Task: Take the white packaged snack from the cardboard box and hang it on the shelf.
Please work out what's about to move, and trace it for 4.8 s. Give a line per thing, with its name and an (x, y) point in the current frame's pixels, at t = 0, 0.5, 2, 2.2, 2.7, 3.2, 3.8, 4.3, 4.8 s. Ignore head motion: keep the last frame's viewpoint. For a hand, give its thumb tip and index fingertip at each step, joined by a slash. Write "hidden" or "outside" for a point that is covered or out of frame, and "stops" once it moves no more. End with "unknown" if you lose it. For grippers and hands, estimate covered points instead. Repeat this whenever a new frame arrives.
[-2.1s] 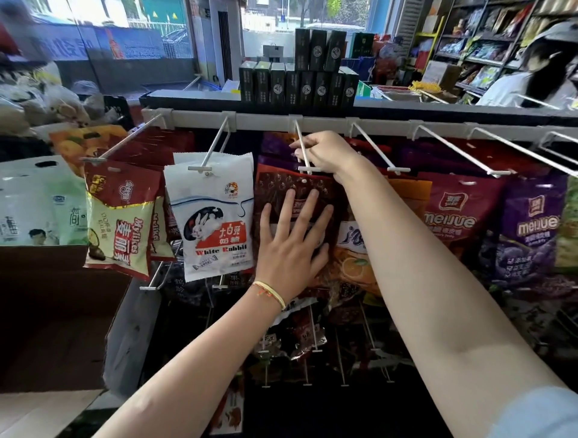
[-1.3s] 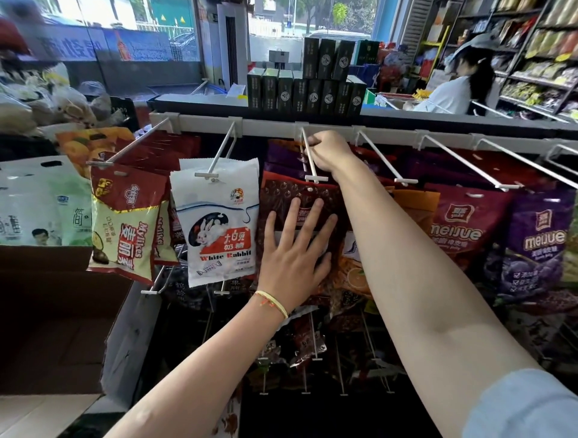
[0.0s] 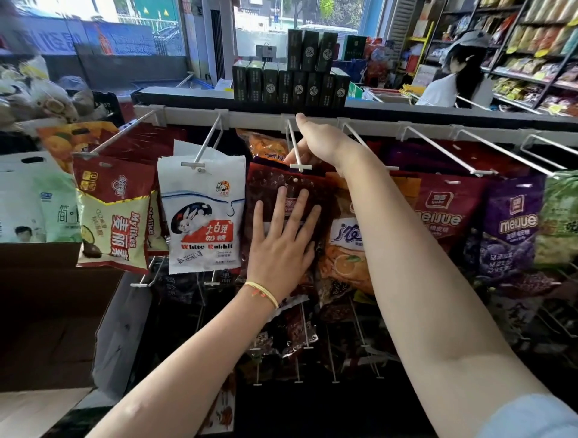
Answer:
orange candy bag: (361, 233) (361, 233) (361, 233) (361, 233) (397, 223) (380, 229) (380, 225) (371, 230) (371, 230)
left hand: (310, 239)/(312, 203) (317, 249)/(314, 207) (313, 234)/(313, 198) (311, 234)/(312, 198) (312, 233)/(311, 195) (311, 255)/(307, 214) (314, 260)/(296, 219) (293, 233)/(283, 195) (270, 195)/(267, 160)
right hand: (302, 114)/(286, 166) (323, 146)/(307, 141) (319, 150)/(321, 156) (313, 148)/(316, 165) (318, 153)/(325, 177) (317, 161)/(325, 161) (314, 207)/(322, 177) (324, 181)/(317, 168) (317, 175)/(313, 169)

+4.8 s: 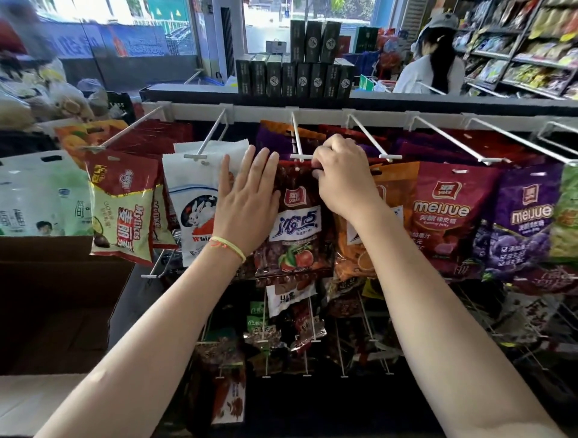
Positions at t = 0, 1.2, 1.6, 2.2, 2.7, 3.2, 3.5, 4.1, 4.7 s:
orange candy bag: (375, 221) (370, 220) (374, 220) (374, 224) (366, 221) stops
left hand: (273, 187)/(270, 152) (309, 185)/(315, 144) (305, 178)/(311, 168) (324, 163)/(318, 161) (348, 208)/(338, 177) (384, 200)/(353, 151) (386, 199)/(349, 156) stops
right hand: (321, 166)/(316, 160) (344, 183)/(338, 161) (350, 176)/(341, 179) (358, 178)/(350, 173) (411, 194)/(412, 175) (414, 145)/(397, 129) (364, 148)/(354, 146) (380, 148)/(357, 153) (373, 132)/(354, 135)

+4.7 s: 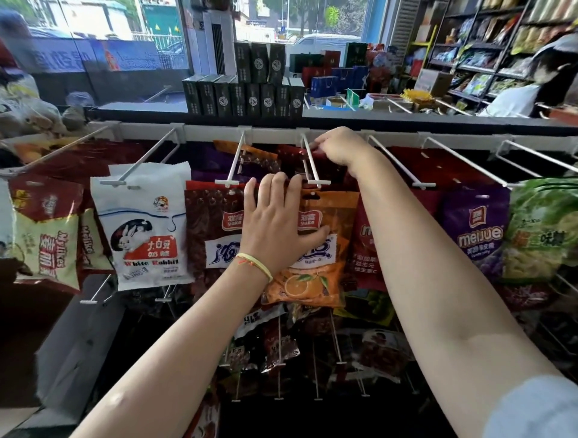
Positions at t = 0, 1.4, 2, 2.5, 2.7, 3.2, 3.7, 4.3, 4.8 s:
left hand: (326, 223)/(294, 180) (327, 224)/(291, 177) (337, 241)/(300, 180) (337, 236)/(301, 181) (334, 237)/(302, 180) (331, 237)/(301, 182) (332, 234)/(302, 180) (327, 264)/(301, 220) (262, 245)/(236, 209)
right hand: (324, 151)/(306, 154) (307, 122)/(297, 171) (319, 170)/(317, 165) (320, 151)/(334, 157) (314, 162)/(322, 161) (330, 152)/(325, 151) (330, 137)/(315, 139) (360, 205)/(355, 197) (270, 242)/(281, 209)

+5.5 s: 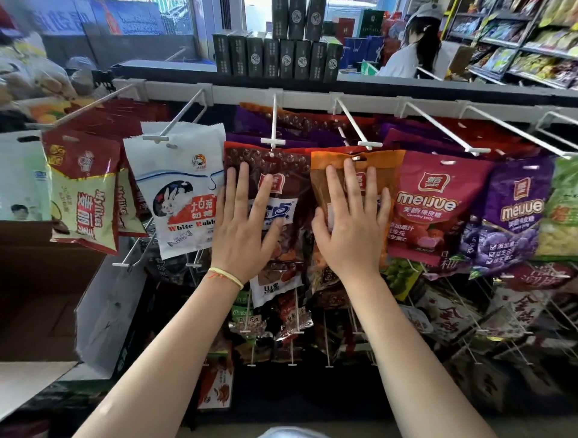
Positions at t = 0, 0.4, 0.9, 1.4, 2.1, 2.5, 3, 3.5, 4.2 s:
pink Meijue gummy bag: (432, 208) (432, 208) (432, 208) (437, 209) (449, 209) (442, 209) (451, 219) (442, 214) (450, 214)
left hand: (278, 213)/(263, 173) (297, 210)/(285, 169) (315, 225)/(302, 189) (370, 230)/(374, 190) (403, 197)/(402, 147) (383, 205)/(400, 149) (384, 200)/(397, 148) (425, 206)/(414, 146) (443, 182)/(415, 133)
right hand: (322, 206)/(337, 167) (315, 207)/(327, 172) (358, 209)/(391, 197) (435, 222)/(436, 212) (444, 165)/(442, 155) (436, 178)/(424, 163) (450, 177)/(433, 168) (443, 154)/(422, 148) (466, 108)/(442, 108)

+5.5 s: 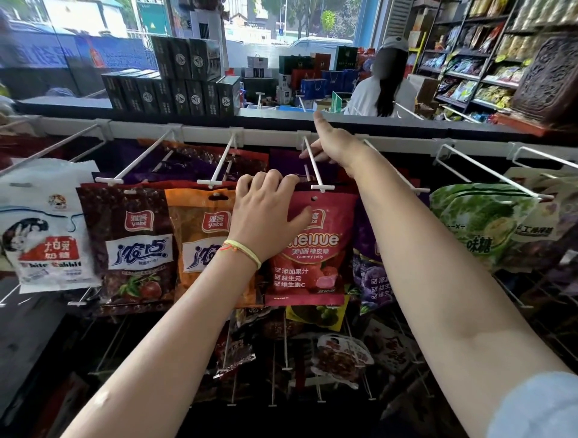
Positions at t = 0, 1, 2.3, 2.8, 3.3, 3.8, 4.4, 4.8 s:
purple Meijue gummy bag: (376, 255) (376, 255) (388, 249) (389, 251) (408, 249) (404, 270) (402, 254) (400, 248)
left hand: (308, 207)/(290, 182) (304, 208)/(292, 171) (344, 259)/(343, 223) (367, 234)/(343, 217) (387, 243)/(369, 223) (376, 233)/(369, 235) (363, 224)/(369, 230) (368, 213)/(361, 214)
right hand: (315, 112)/(304, 156) (317, 110)/(311, 142) (389, 231)/(423, 212) (433, 212)/(409, 222) (435, 221)/(438, 221) (434, 215)/(429, 213) (440, 211)/(445, 216) (424, 199)/(429, 199)

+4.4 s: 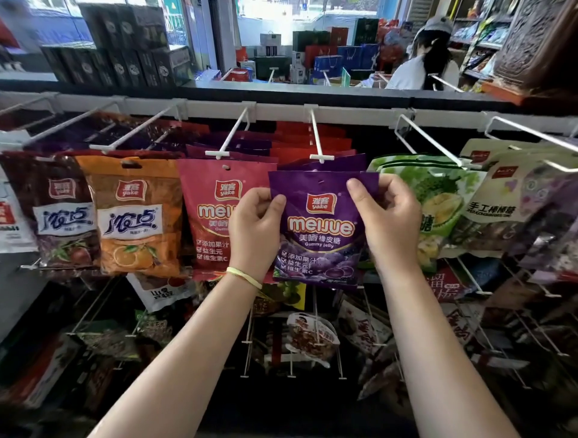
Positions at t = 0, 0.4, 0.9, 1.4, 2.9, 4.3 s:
green durian candy bag: (426, 211) (426, 211) (426, 211) (426, 211) (426, 211) (416, 220)
left hand: (278, 196)/(280, 201) (283, 184)/(276, 185) (277, 192)/(275, 176) (282, 199)/(281, 178) (323, 223)/(297, 175) (427, 176)/(414, 151)
right hand: (352, 182)/(359, 187) (342, 169)/(343, 168) (333, 165)/(333, 167) (338, 169)/(346, 172) (292, 184)/(324, 129) (448, 168)/(435, 145)

